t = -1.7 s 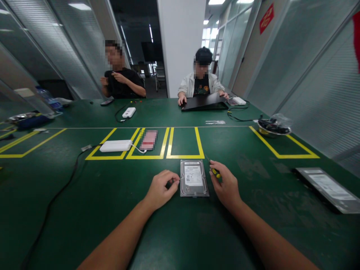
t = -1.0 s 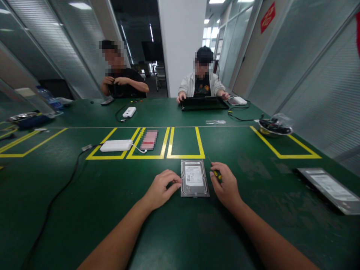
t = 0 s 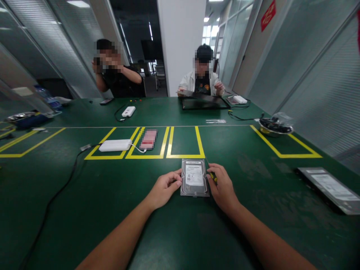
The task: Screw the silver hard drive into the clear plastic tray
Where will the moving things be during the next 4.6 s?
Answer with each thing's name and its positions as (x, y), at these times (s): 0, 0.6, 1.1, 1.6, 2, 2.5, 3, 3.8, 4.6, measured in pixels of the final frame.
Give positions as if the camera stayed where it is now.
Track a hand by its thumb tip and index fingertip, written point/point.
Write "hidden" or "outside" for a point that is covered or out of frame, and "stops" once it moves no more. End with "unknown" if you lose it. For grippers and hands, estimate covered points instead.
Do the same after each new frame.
left hand: (183, 182)/(182, 185) (183, 182)/(183, 185) (183, 190)/(186, 191) (183, 193)/(186, 196) (184, 194)/(185, 196) (184, 194)/(185, 197) (183, 195)/(185, 197) stops

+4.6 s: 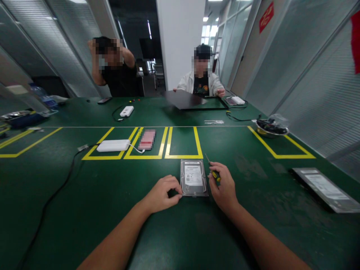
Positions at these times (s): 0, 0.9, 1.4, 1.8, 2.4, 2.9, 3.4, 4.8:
yellow and black screwdriver: (215, 175) (193, 179) (191, 178) (191, 178) (191, 176) (189, 177) (180, 180) (179, 180)
right hand: (212, 174)/(210, 169) (194, 185)/(198, 169) (190, 184)/(193, 168) (190, 184)/(193, 167) (190, 181)/(194, 165) (189, 182)/(189, 170) (178, 185)/(177, 176) (181, 184)/(174, 180)

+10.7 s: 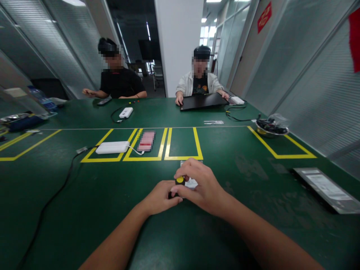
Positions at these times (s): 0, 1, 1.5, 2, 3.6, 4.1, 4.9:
right hand: (175, 188)/(175, 181) (182, 181)/(172, 175) (177, 185)/(173, 176) (183, 181)/(169, 175) (178, 188)/(170, 183) (177, 187)/(174, 182) (176, 188)/(179, 182)

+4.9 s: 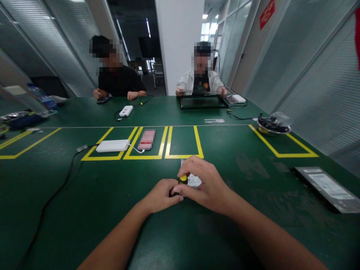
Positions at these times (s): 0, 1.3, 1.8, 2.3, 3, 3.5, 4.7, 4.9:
right hand: (178, 187)/(180, 181) (180, 185)/(175, 177) (182, 183)/(176, 179) (178, 187)/(176, 179) (182, 181)/(175, 176) (183, 183)/(178, 180) (180, 186)/(176, 176) (180, 186)/(176, 175)

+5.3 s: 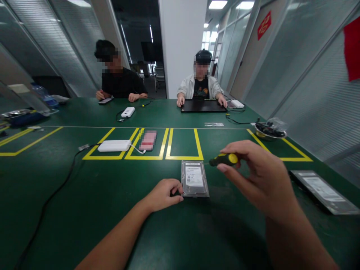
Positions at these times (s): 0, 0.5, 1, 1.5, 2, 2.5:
yellow and black screwdriver: (222, 160) (223, 174) (220, 173) (220, 170) stops
right hand: (221, 164)/(222, 154) (224, 178)/(222, 178) (219, 182)/(215, 176) (206, 197)/(207, 173) (206, 198)/(200, 177) (204, 200)/(199, 180)

